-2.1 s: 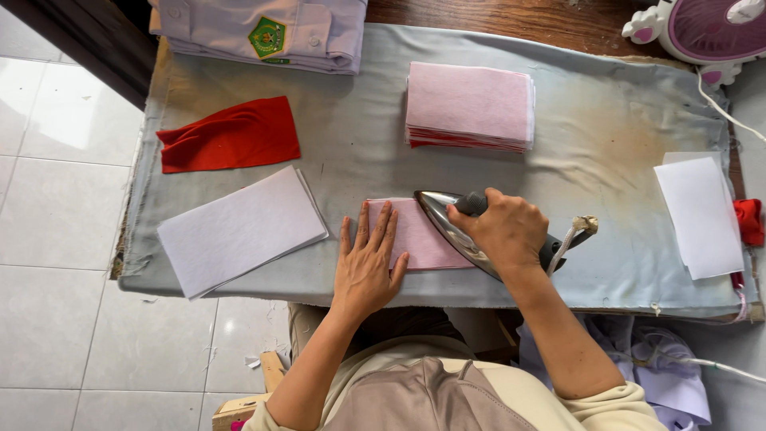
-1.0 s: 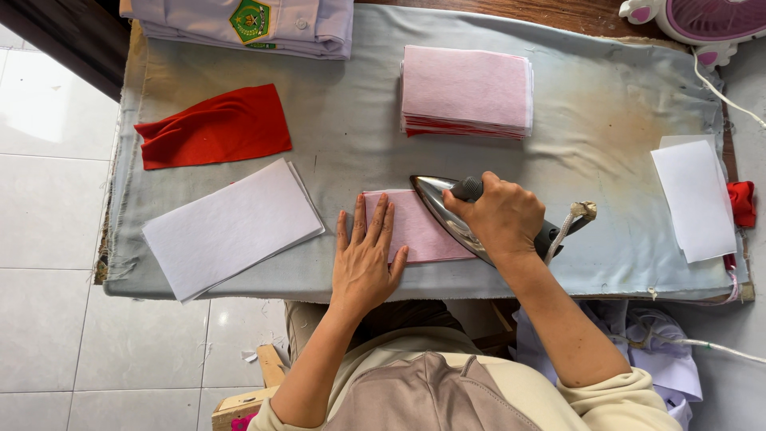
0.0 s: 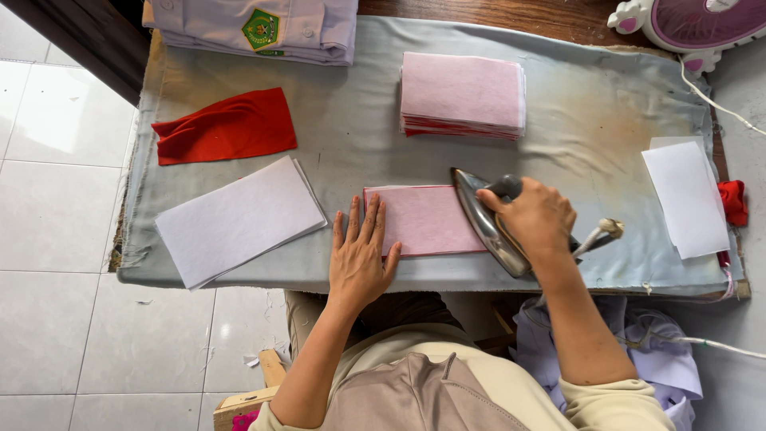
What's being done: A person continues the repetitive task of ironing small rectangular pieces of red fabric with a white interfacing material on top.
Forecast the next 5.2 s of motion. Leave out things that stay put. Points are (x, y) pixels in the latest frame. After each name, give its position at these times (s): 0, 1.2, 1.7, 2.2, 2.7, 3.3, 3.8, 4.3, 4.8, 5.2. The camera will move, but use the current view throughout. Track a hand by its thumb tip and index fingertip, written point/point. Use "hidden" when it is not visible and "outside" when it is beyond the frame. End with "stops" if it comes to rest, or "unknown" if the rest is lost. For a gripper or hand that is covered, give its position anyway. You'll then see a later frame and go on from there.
gray electric iron: (503, 224) (452, 221) (449, 218) (446, 216) (448, 224) (423, 224) (416, 219) (414, 215) (436, 256) (396, 242)
left hand: (399, 245)/(382, 205) (399, 244)/(381, 204) (399, 243)/(380, 204) (398, 243)/(380, 205) (393, 245)/(376, 211) (375, 252)/(369, 237) (375, 252)/(371, 238) (377, 252)/(373, 240) (369, 268)/(370, 261) (273, 253)/(280, 248)
right hand: (479, 192)/(514, 202) (416, 198)/(458, 201) (413, 196)/(456, 199) (412, 194)/(453, 195) (414, 199)/(458, 200) (384, 208)/(429, 205) (378, 201)/(423, 199) (377, 197)/(419, 195) (397, 246)/(441, 239) (350, 237)/(390, 227)

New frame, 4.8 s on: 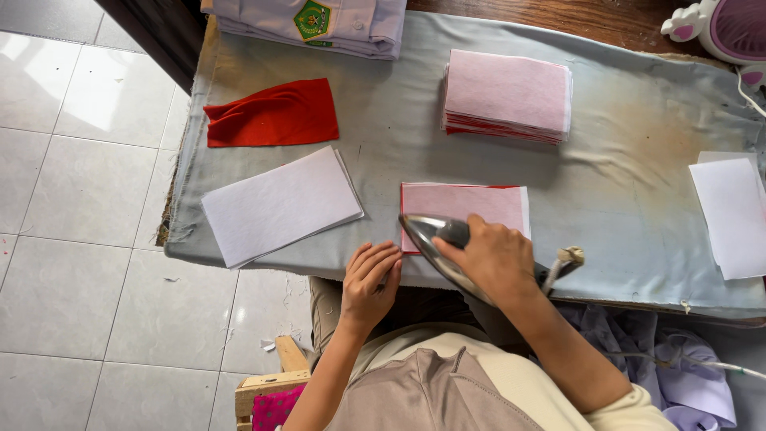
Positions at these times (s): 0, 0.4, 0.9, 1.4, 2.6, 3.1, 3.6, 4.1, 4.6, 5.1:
gray electric iron: (469, 255) (430, 238) (425, 230) (427, 229) (450, 217) (438, 208) (474, 267) (541, 224) (656, 223) (656, 223)
red fabric rectangle: (274, 116) (274, 116) (274, 116) (275, 114) (285, 109) (291, 110) (311, 134) (401, 169) (580, 337) (485, 265)
left hand: (402, 261)/(404, 255) (313, 239)/(320, 235) (229, 119)/(193, 114) (226, 120)/(208, 127) (233, 89)/(227, 63) (254, 65)/(248, 52) (283, 70)/(277, 44) (424, 140)/(427, 116) (598, 345)/(628, 332) (440, 220)/(444, 218)
right hand: (432, 242)/(475, 238) (385, 230)/(425, 223) (377, 219)/(416, 211) (379, 222)/(414, 215) (404, 209)/(445, 201) (393, 194)/(435, 188) (438, 266)/(472, 254) (502, 208)/(542, 204) (609, 313)/(646, 195) (535, 261)/(533, 261)

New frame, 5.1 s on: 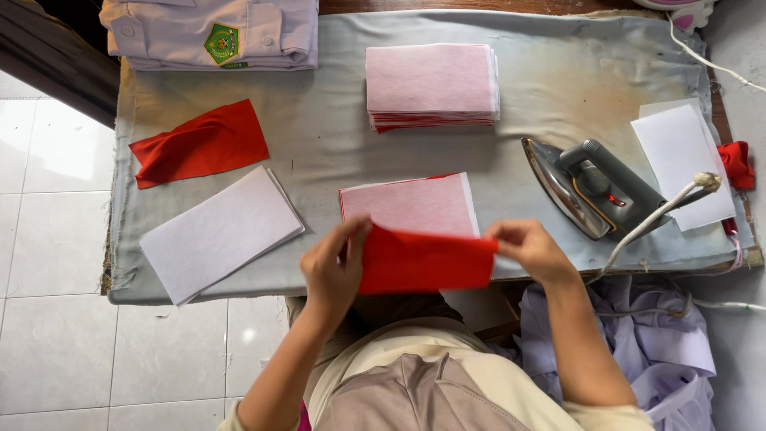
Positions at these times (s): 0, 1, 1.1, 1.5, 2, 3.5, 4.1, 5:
red fabric rectangle: (424, 260) (409, 212) (408, 212) (408, 213) (406, 210) (405, 214) (405, 214) hidden
white interfacing sheet: (221, 235) (221, 235) (221, 235) (221, 235) (221, 235) (190, 209) (395, 336) (409, 210)
left hand: (361, 226)/(366, 222) (356, 230)/(335, 200) (356, 231)/(334, 203) (351, 232)/(333, 208) (399, 232)/(383, 196) (176, 218)/(193, 222) (424, 299)/(433, 300) (348, 212)/(345, 213)
right hand: (480, 246)/(478, 247) (461, 228)/(476, 199) (459, 227)/(476, 198) (459, 228)/(476, 200) (409, 243)/(409, 202) (465, 240)/(475, 227) (431, 284)/(440, 284) (461, 197)/(478, 184)

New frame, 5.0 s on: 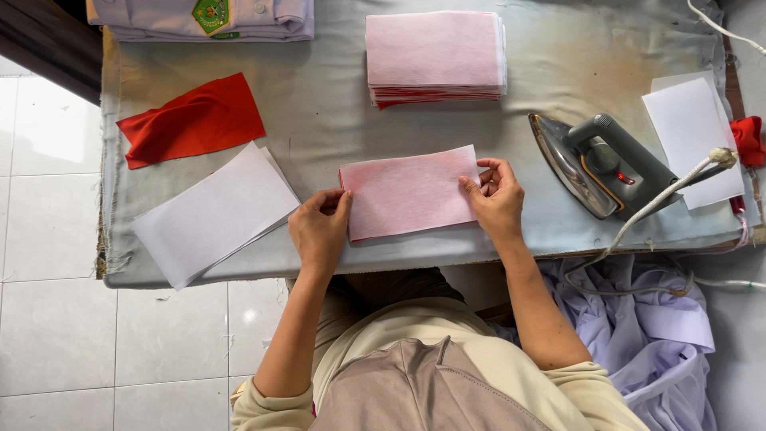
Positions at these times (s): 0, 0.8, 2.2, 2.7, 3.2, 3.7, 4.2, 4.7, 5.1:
gray electric iron: (598, 166) (598, 166) (598, 166) (601, 168) (480, 179) (450, 186) stops
left hand: (347, 193)/(343, 195) (347, 192)/(343, 195) (403, 217)/(388, 178) (391, 226)/(375, 185) (390, 226)/(371, 186) (385, 220)/(357, 187) (386, 218)/(351, 184) stops
right hand: (463, 178)/(481, 163) (466, 171)/(485, 161) (418, 210)/(442, 165) (575, 117)/(623, 122) (434, 140)/(476, 150) (407, 158)/(450, 149) stops

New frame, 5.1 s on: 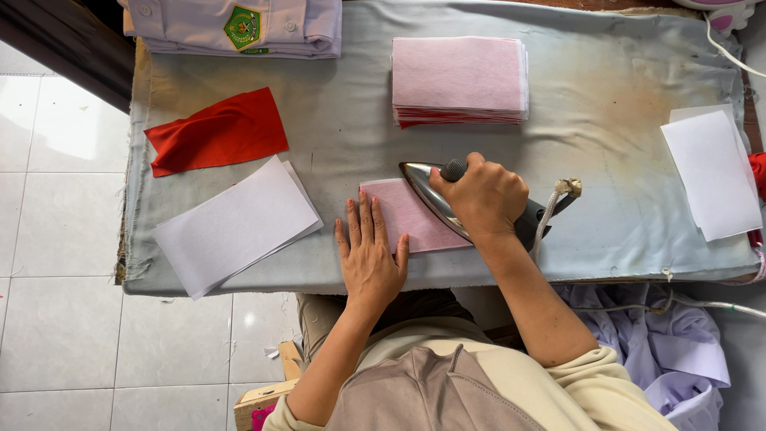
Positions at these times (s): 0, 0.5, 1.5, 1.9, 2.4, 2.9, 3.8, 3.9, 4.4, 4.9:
gray electric iron: (470, 205) (470, 204) (506, 221) (512, 228) (440, 221) (438, 220) (439, 220) (442, 222) (509, 245) (408, 216)
left hand: (406, 235)/(375, 200) (406, 235)/(374, 200) (403, 237)/(370, 201) (384, 245)/(360, 213) (380, 247)/(360, 216) (380, 247)/(360, 216) (380, 247)/(360, 216) (380, 247)/(360, 216) (373, 253)/(366, 235) (367, 253)/(364, 242)
right hand: (433, 177)/(473, 173) (433, 178)/(472, 174) (468, 189)/(504, 193) (472, 199)/(513, 205) (406, 198)/(442, 190) (405, 198)/(442, 193) (405, 198)/(442, 193) (407, 198)/(444, 194) (470, 210)/(509, 214) (370, 197)/(406, 196)

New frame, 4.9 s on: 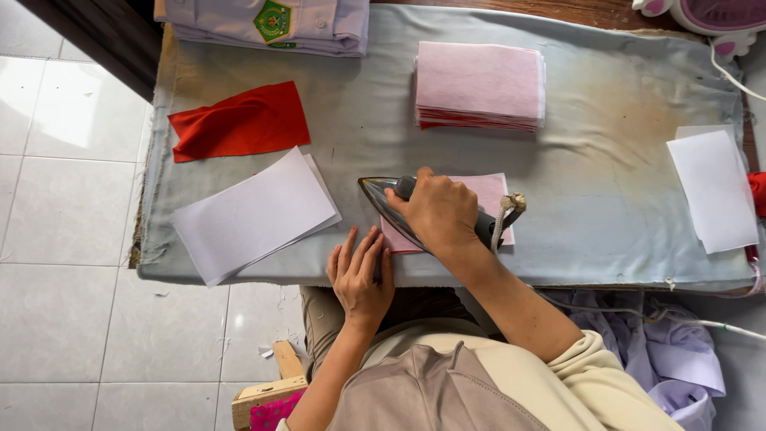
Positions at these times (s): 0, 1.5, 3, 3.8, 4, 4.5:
gray electric iron: (429, 213) (411, 241) (414, 242) (473, 208) (488, 206) (647, 212)
red fabric rectangle: (241, 122) (241, 122) (259, 254) (300, 330) (346, 315) (381, 335)
left hand: (385, 247)/(383, 237) (230, 201)/(228, 188) (235, 234)/(207, 197) (312, 329)/(307, 306) (354, 329)/(355, 300) (387, 356)/(398, 344)
right hand: (391, 193)/(425, 194) (364, 231)/(401, 225) (360, 236)/(398, 230) (425, 197)/(462, 191) (440, 194)/(475, 190) (609, 179)/(660, 163)

